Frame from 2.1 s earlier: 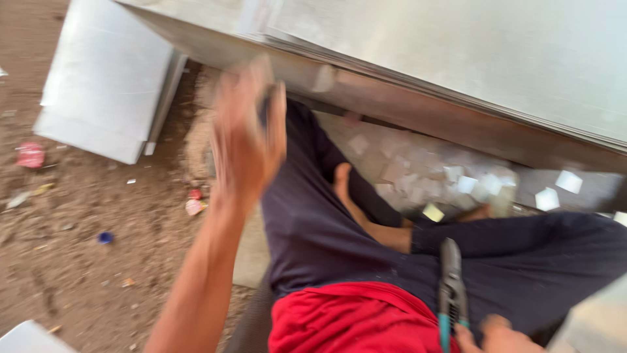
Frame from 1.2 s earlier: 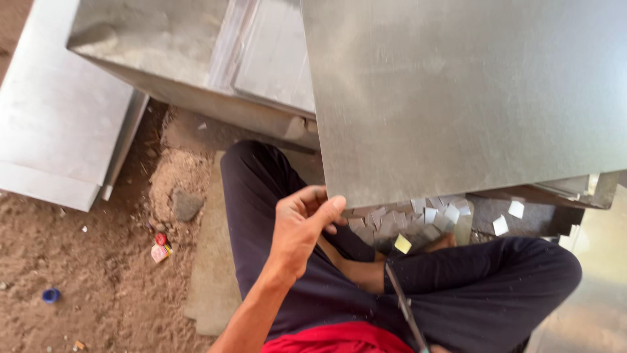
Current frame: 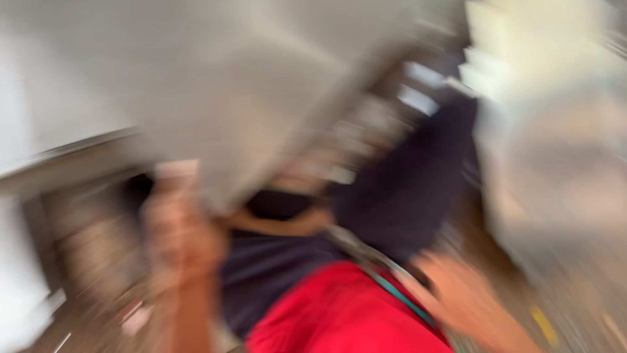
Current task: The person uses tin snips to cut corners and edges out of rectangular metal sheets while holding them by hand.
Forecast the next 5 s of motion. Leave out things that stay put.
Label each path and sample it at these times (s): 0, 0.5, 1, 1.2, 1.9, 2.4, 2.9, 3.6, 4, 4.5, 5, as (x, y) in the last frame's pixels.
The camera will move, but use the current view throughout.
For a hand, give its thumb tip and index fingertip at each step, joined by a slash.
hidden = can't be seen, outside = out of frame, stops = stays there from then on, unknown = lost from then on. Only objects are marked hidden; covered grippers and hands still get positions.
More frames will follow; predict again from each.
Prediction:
large rectangular metal sheet: (245, 64) (260, 71) (273, 77) (278, 79) (208, 65) (203, 55) (232, 25) (217, 19) (199, 50) (196, 52) (183, 59)
teal-handled tin snips: (377, 267) (355, 263) stops
small dark notched marking gauge: hidden hidden hidden hidden (335, 119) (369, 126) (408, 116) (417, 129) (377, 113) (362, 104) (333, 76)
right hand: (399, 282)/(415, 271) (514, 342)/(513, 343) outside outside (323, 118)/(327, 105) (375, 132)/(375, 119) (401, 122)/(408, 112) (408, 136)/(416, 124) (371, 115)/(375, 102) (351, 106)/(348, 90) (353, 70)/(339, 69)

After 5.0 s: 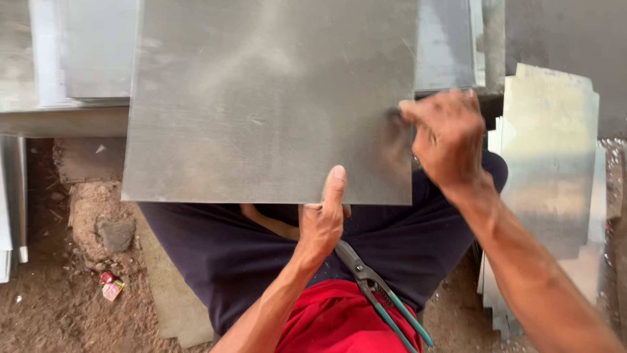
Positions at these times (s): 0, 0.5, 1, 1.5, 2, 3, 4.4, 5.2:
large rectangular metal sheet: (274, 74) (296, 74) (295, 89) (294, 95) (283, 91) (266, 106) (232, 130) (232, 130)
small dark notched marking gauge: (402, 115) (444, 192) (447, 195) (449, 198) (445, 194) (420, 253) (440, 214) (363, 227)
left hand: (342, 178)/(349, 190) (336, 175)/(340, 186) (345, 193)/(345, 199) (348, 191)/(346, 199) (315, 177)/(313, 184) (334, 226)/(334, 214) (344, 177)/(352, 185) outside
right hand: (419, 113)/(409, 110) (437, 193)/(444, 185) (427, 181)/(427, 197) (442, 200)/(448, 189) (439, 197)/(443, 184) (400, 253)/(398, 246) (443, 193)/(425, 186) (353, 212)/(345, 210)

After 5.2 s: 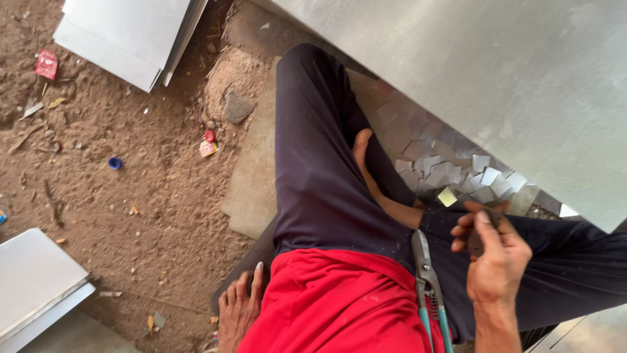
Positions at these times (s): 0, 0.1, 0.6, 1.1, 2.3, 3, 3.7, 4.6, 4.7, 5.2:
large rectangular metal sheet: (500, 64) (500, 64) (500, 64) (500, 64) (500, 64) (534, 31) (540, 32) (495, 20) (498, 20) (452, 28)
small dark notched marking gauge: (480, 233) (485, 234) (495, 245) (576, 279) (533, 267) outside outside outside outside (614, 150)
black smartphone: hidden hidden (218, 266) hidden (300, 226) (306, 218) stops
left hand: (251, 288)/(256, 264) (259, 299)/(264, 271) (245, 267)/(223, 226) (339, 233)/(339, 189) (331, 243)/(321, 192) (497, 149)/(588, 122) (500, 138)/(591, 132) (463, 126)/(558, 128) (461, 125)/(554, 122) (476, 147)/(547, 133)
right hand: (482, 215)/(470, 208) (482, 220)/(473, 211) (492, 234)/(482, 223) (594, 275)/(576, 251) (542, 260)/(532, 244) outside outside outside outside (588, 177)/(596, 171)

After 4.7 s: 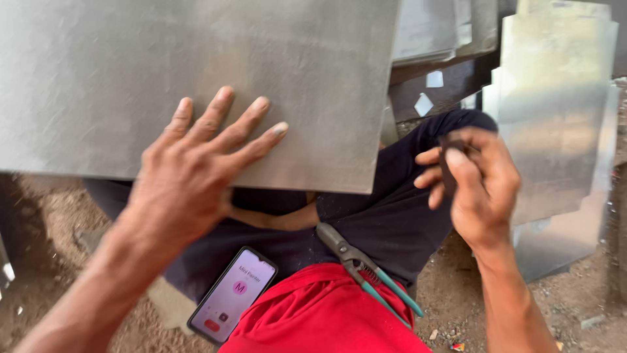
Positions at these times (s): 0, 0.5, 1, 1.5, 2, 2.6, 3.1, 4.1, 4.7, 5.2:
large rectangular metal sheet: (186, 74) (178, 91) (171, 76) (171, 87) (228, 48) stops
small dark notched marking gauge: (451, 165) (362, 99) (400, 98) (366, 162) (426, 232) (358, 221) (287, 225) (290, 214) (271, 245) (210, 345)
black smartphone: (233, 295) (233, 295) (233, 295) (233, 295) (233, 295) (247, 290) (242, 301) outside outside outside
left hand: (235, 180)/(286, 131) (268, 180)/(298, 134) (273, 172)/(306, 130) (264, 170)/(293, 126) (247, 261)/(280, 210) (256, 343)/(203, 287) (255, 352)/(194, 314) outside outside outside
right hand: (452, 159)/(446, 146) (356, 138)/(356, 131) (399, 105)/(401, 95) (382, 167)/(363, 165) (399, 234)/(401, 228) (330, 248)/(333, 233) (273, 240)/(274, 234) (275, 232)/(274, 224) (250, 272)/(246, 262) outside

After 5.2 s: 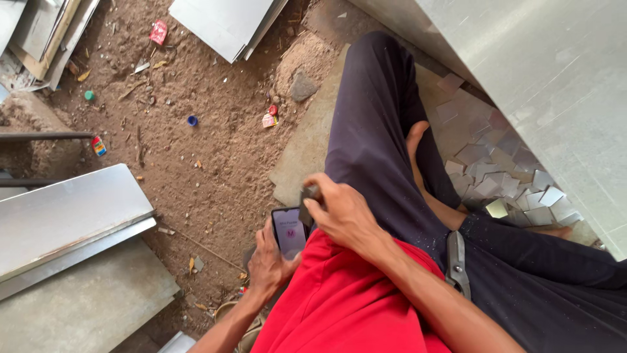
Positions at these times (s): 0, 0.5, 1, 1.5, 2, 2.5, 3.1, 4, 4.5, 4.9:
large rectangular metal sheet: (558, 78) (558, 78) (551, 44) outside outside outside outside (456, 109) (460, 125) (460, 106)
teal-handled tin snips: (457, 275) (457, 275) (437, 303) (465, 310) (543, 336) (530, 259) (527, 262) (520, 301) (554, 293) (564, 306)
small dark notched marking gauge: (309, 203) (311, 145) stops
black smartphone: (290, 235) (303, 205) stops
left hand: (304, 253)/(269, 214) (313, 170)/(316, 146) (531, 37)/(521, 58) (586, 129)/(582, 143) (551, 164)/(559, 172) (545, 168)/(549, 171) (543, 164)/(547, 165) (606, 217)/(600, 214) (614, 227)/(615, 221) (612, 191)/(590, 198)
right hand: (307, 200)/(308, 184) (453, 210)/(455, 195) outside outside (497, 352)/(492, 336) (494, 315)/(501, 289) (507, 297)/(495, 277) (490, 324)/(485, 285) (518, 309)/(511, 290) (559, 336)/(573, 339)

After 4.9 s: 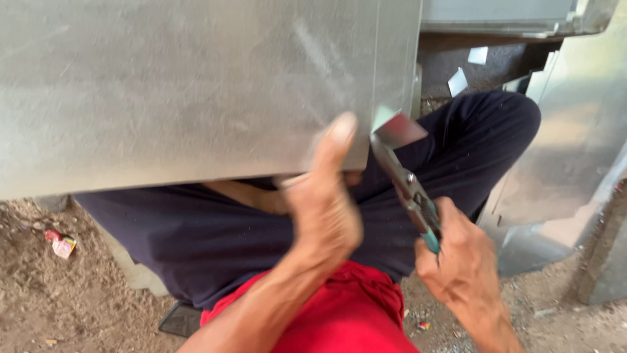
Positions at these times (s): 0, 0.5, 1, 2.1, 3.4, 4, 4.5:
large rectangular metal sheet: (196, 78) (132, 96) (323, 37) (283, 54) (284, 86) (214, 86) (187, 69)
teal-handled tin snips: (413, 196) (405, 221) (387, 215) (331, 197) (420, 190) (431, 193) (434, 194)
left hand: (345, 125)/(343, 128) (6, 203)/(14, 182) (205, 176)/(218, 173) (223, 166)/(231, 158) (419, 144)/(414, 132) (418, 156)/(416, 141) (17, 203)/(9, 188)
right hand: (426, 239)/(435, 226) (386, 269)/(382, 261) (381, 273)/(368, 256) (333, 259)/(334, 260) (397, 243)/(387, 239) (416, 245)/(413, 243) (421, 248)/(415, 238)

